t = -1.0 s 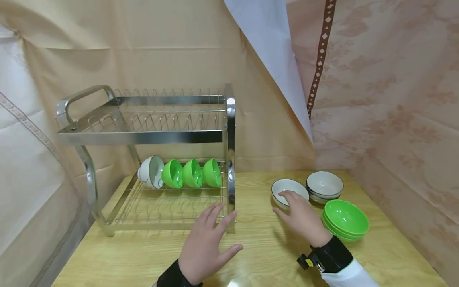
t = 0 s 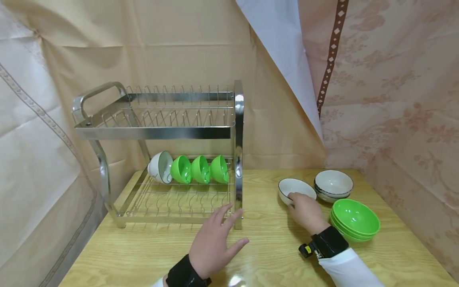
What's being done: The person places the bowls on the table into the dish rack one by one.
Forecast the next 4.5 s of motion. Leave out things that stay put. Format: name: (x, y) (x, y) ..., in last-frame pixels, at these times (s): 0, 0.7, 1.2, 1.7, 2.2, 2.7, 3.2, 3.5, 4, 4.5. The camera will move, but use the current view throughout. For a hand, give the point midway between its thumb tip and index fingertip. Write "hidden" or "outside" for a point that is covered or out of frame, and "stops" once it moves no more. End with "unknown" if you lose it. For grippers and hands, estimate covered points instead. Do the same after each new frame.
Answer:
white ceramic bowl with dark rim and floral pattern: (296, 191) (266, 219) (250, 232) (242, 231) (183, 213) (142, 192) (136, 174) (140, 166) (145, 161) (149, 160)
left hand: (246, 223) (236, 217) (237, 217) (227, 218) (168, 206) (137, 186) (138, 175) (142, 166) (145, 161) (148, 158)
right hand: (290, 204) (268, 236) (256, 257) (254, 255) (229, 245) (197, 237) (188, 238) (190, 237) (193, 235) (194, 234)

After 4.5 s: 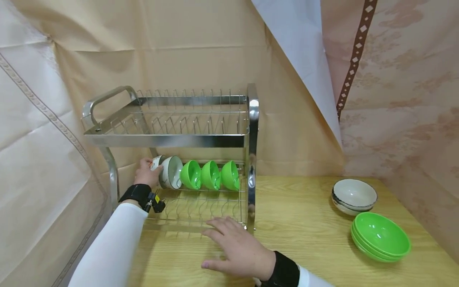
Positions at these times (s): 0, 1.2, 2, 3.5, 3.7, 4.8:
white ceramic bowl with dark rim and floral pattern: (158, 165) (159, 167) (160, 167) (154, 174) stops
green plastic bowl: (382, 234) (382, 234) (382, 234) (382, 234) (389, 230) (387, 222)
left hand: (157, 163) (158, 162) (166, 171) (263, 247) unknown
right hand: (204, 247) (203, 248) (215, 253) (354, 219) (359, 232) (366, 230)

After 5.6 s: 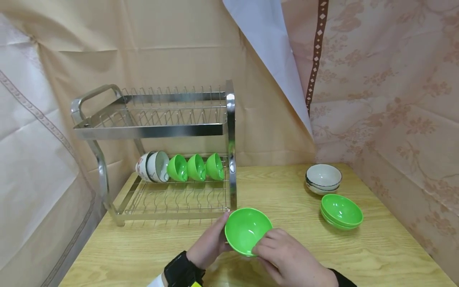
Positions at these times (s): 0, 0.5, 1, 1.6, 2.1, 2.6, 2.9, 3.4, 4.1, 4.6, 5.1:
green plastic bowl: (248, 230) (242, 231) (236, 225) (209, 198) (203, 188) (209, 188) (211, 189) stops
left hand: (236, 213) (234, 214) (226, 209) (203, 190) (205, 183) (214, 185) (213, 185) (210, 184) (249, 211) (255, 218) (255, 218)
right hand: (254, 258) (252, 259) (247, 248) (239, 238) (210, 240) (210, 242) (210, 242) (212, 243) (264, 222) (276, 215) (320, 208)

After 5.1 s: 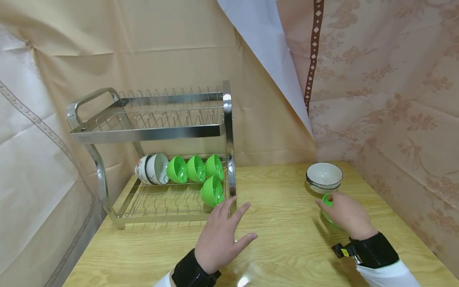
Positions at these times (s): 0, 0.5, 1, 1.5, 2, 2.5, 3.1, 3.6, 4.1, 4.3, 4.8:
green plastic bowl: (328, 202) (342, 201) (332, 196) (300, 193) (254, 225) (254, 224) (218, 199) (179, 184) (185, 186) (188, 188) (189, 191)
left hand: (254, 218) (254, 217) (253, 216) (250, 211) (247, 210) (246, 208) (214, 187) (188, 177) (192, 183) stops
right hand: (320, 207) (327, 211) (329, 206) (296, 208) (261, 251) (263, 251) (254, 241) (225, 245) (223, 249) (222, 251) (220, 259)

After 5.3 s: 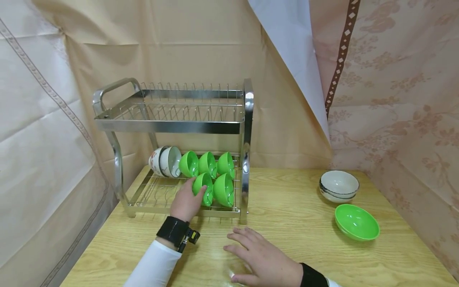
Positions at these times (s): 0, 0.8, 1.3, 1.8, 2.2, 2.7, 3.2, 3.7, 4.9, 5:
green plastic bowl: (357, 222) (357, 222) (357, 222) (357, 222) (357, 211) (358, 214) (334, 203) (286, 212) (253, 217) (240, 215)
left hand: (200, 182) (224, 182) (261, 216) (259, 213) (258, 212) (257, 210) (251, 203) (250, 203) (236, 210) (222, 209)
right hand: (229, 262) (248, 244) (280, 220) (316, 202) (335, 220) (336, 222) (319, 214) (284, 236) (264, 247) (258, 248)

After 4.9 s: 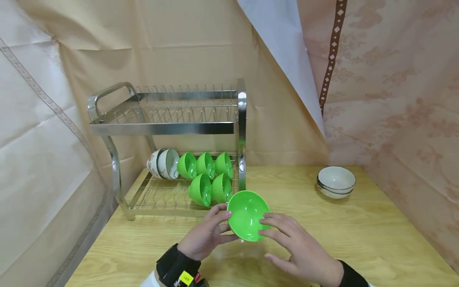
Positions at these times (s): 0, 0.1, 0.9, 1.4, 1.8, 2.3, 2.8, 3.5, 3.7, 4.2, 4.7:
green plastic bowl: (248, 215) (236, 214) (170, 192) (178, 187) (180, 187) stops
left hand: (233, 209) (220, 208) (168, 192) (177, 188) (178, 187) (174, 189) (177, 186) (246, 224) (255, 227) (252, 221) (250, 219)
right hand: (261, 244) (255, 246) (199, 247) (201, 245) (201, 244) (202, 243) (205, 240) (263, 232) (284, 227) (292, 221) (318, 181)

